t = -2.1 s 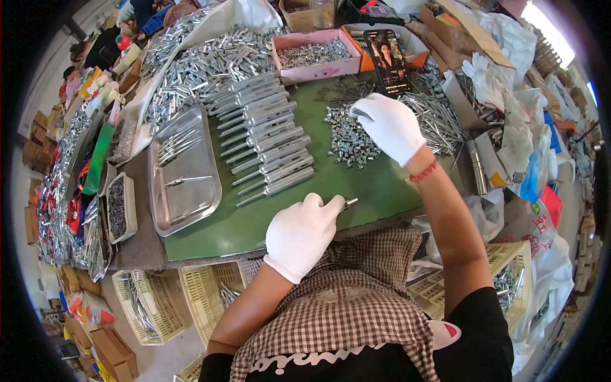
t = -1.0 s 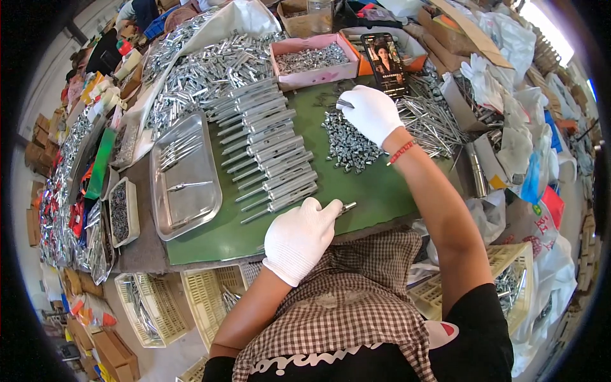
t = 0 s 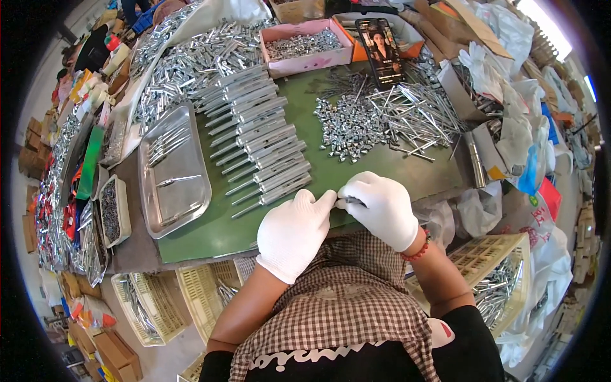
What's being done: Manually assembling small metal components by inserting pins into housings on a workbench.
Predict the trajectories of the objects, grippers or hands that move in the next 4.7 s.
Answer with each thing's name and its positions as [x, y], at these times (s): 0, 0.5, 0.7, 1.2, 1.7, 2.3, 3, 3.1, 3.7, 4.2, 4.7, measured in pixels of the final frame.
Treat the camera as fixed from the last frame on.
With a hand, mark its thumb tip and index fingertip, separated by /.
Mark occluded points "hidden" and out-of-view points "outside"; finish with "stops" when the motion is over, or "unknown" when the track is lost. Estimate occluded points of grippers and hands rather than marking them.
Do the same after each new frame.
silver metal housing with rod: [337, 202] [342, 198] [343, 197] [342, 198] [341, 197] [339, 200] [344, 196] [341, 197] [345, 196] [321, 218] [225, 292]
short cylindrical metal tool: [355, 202] [392, 139] [384, 141] [385, 154] [375, 181] [358, 200] [381, 166] [374, 169] [384, 168] [367, 209] [369, 187]
left hand: [321, 212]/[328, 200] [321, 212]/[326, 201] [322, 212]/[327, 201] [321, 212]/[327, 203] [321, 211]/[327, 200] [322, 213]/[329, 201] [327, 213]/[332, 196] [326, 213]/[330, 198] [337, 206]/[329, 201] [338, 231]/[331, 211] [222, 294]/[214, 286]
right hand: [343, 203]/[345, 197] [391, 143]/[393, 139] [383, 142]/[388, 141] [375, 156]/[380, 154] [363, 182]/[365, 178] [348, 203]/[347, 200] [384, 142]/[364, 174] [385, 142]/[365, 179] [384, 147]/[376, 179] [339, 209]/[346, 212] [357, 193]/[349, 192]

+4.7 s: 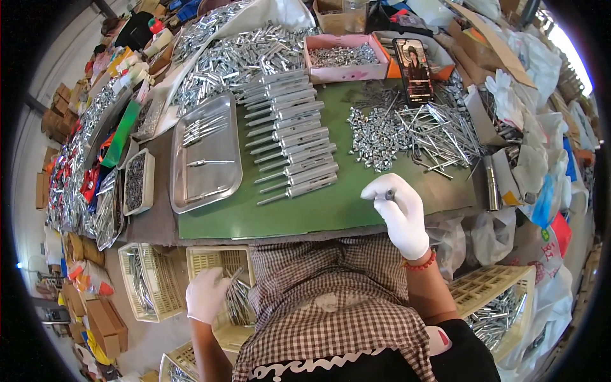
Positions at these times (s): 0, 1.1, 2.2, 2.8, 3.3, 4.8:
short cylindrical metal tool: [390, 195] hidden hidden [336, 112] [399, 100] hidden
left hand: [231, 278]/[226, 269] [344, 104]/[349, 94] [333, 103]/[337, 94] [306, 85]/[309, 74] [321, 90]/[324, 81] [319, 98]/[325, 85]
right hand: [378, 199]/[371, 196] [398, 115]/[392, 112] [391, 102]/[388, 101] [339, 118]/[338, 112] [392, 108]/[393, 108] [365, 154]/[368, 150]

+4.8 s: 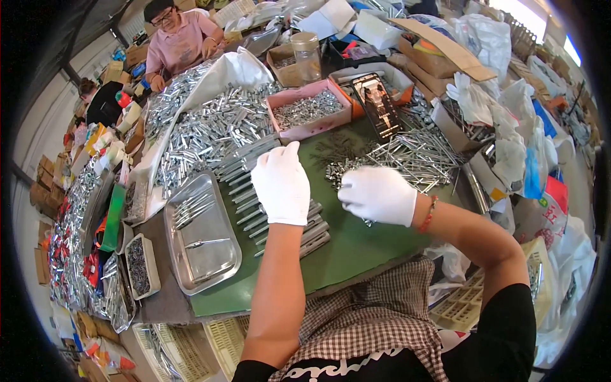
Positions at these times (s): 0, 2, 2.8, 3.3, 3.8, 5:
short cylindrical metal tool: hidden [378, 206] [365, 160] [377, 164] [382, 159] [375, 171]
left hand: [293, 159]/[295, 145] [339, 193]/[353, 187] [343, 172]/[347, 163] [354, 177]/[351, 174] [356, 180]/[352, 181] [349, 173]/[344, 171]
right hand: [349, 201]/[350, 196] [375, 209]/[372, 198] [358, 168]/[359, 157] [362, 173]/[363, 172] [365, 165]/[365, 163] [367, 176]/[369, 169]

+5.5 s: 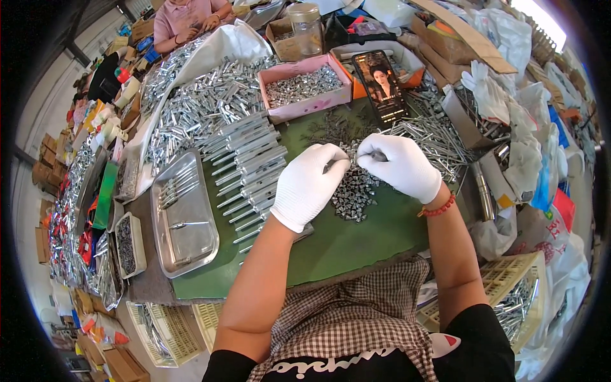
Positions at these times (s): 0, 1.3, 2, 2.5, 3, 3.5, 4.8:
left hand: [345, 168]/[342, 163] [353, 183]/[353, 179] [334, 152]/[335, 146] [346, 157]/[344, 153] [346, 154]/[343, 157] [349, 164]/[344, 161] [346, 160]/[344, 159]
right hand: [361, 160]/[362, 156] [368, 161]/[368, 158] [346, 116]/[350, 115] [358, 154]/[354, 145] [361, 159]/[354, 145] [363, 160]/[358, 144] [366, 172]/[365, 166]

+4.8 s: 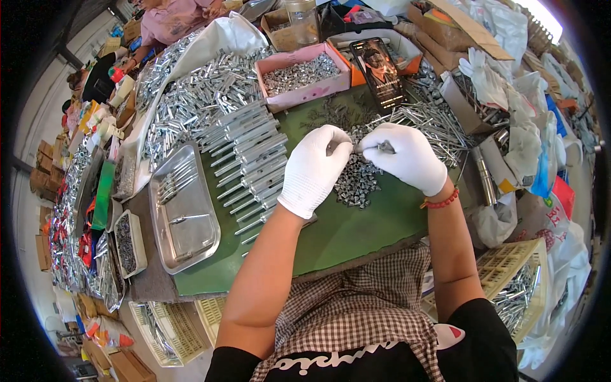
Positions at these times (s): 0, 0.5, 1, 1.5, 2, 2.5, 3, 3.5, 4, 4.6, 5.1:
short cylindrical metal tool: [385, 147] [385, 169] [353, 103] [364, 112] [377, 123] [378, 133] [376, 145] [387, 131] [383, 135] [386, 147] [392, 181]
small dark spring: hidden hidden hidden [335, 92] [348, 133] [353, 140] [357, 141] hidden hidden hidden hidden
left hand: [348, 146]/[345, 145] [314, 119]/[318, 116] [286, 112]/[291, 104] [297, 115]/[303, 108] [352, 141]/[352, 127] [354, 149]/[350, 140] [351, 147]/[347, 146] [340, 145]/[334, 143] [349, 155]/[347, 152] [356, 152]/[357, 145] [365, 191]/[356, 189]
right hand: [367, 157]/[367, 152] [377, 171]/[376, 168] [352, 107]/[345, 102] [344, 93]/[345, 91] [363, 136]/[361, 125] [363, 139]/[359, 145] [360, 151]/[362, 143] [370, 133]/[374, 128] [369, 136]/[372, 131] [367, 152]/[370, 144] [389, 180]/[391, 175]

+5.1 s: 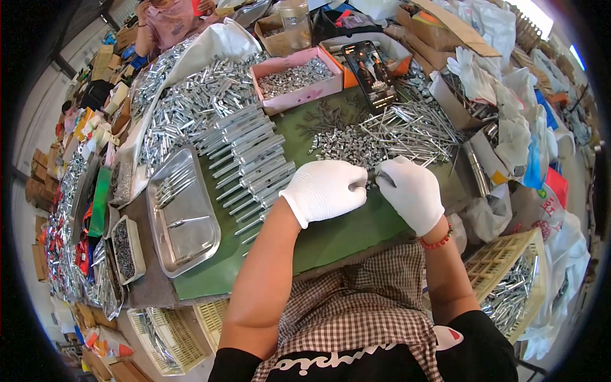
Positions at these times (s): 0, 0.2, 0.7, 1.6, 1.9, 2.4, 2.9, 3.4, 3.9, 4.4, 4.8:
short cylindrical metal tool: [386, 178] [389, 170] [334, 106] [356, 114] [382, 135] [369, 111] [359, 133] [372, 127] [375, 126] [388, 123] [389, 124]
small dark spring: hidden hidden hidden hidden [351, 146] [335, 122] [340, 129] hidden hidden hidden hidden
left hand: [360, 188]/[352, 187] [356, 187]/[347, 185] [292, 115]/[288, 125] [339, 138]/[331, 125] [351, 152]/[351, 140] [337, 131]/[334, 120] [338, 134]/[337, 135] [340, 137]/[339, 138] [341, 143]/[342, 140] [335, 139]/[335, 135] [329, 144]/[328, 138]
right hand: [383, 177]/[385, 173] [386, 170]/[385, 166] [332, 107]/[335, 105] [338, 127]/[340, 122] [358, 141]/[359, 139] [347, 122]/[347, 121] [348, 135]/[350, 129] [356, 130]/[358, 123] [357, 132]/[357, 124] [371, 122]/[371, 119] [370, 122]/[371, 119]

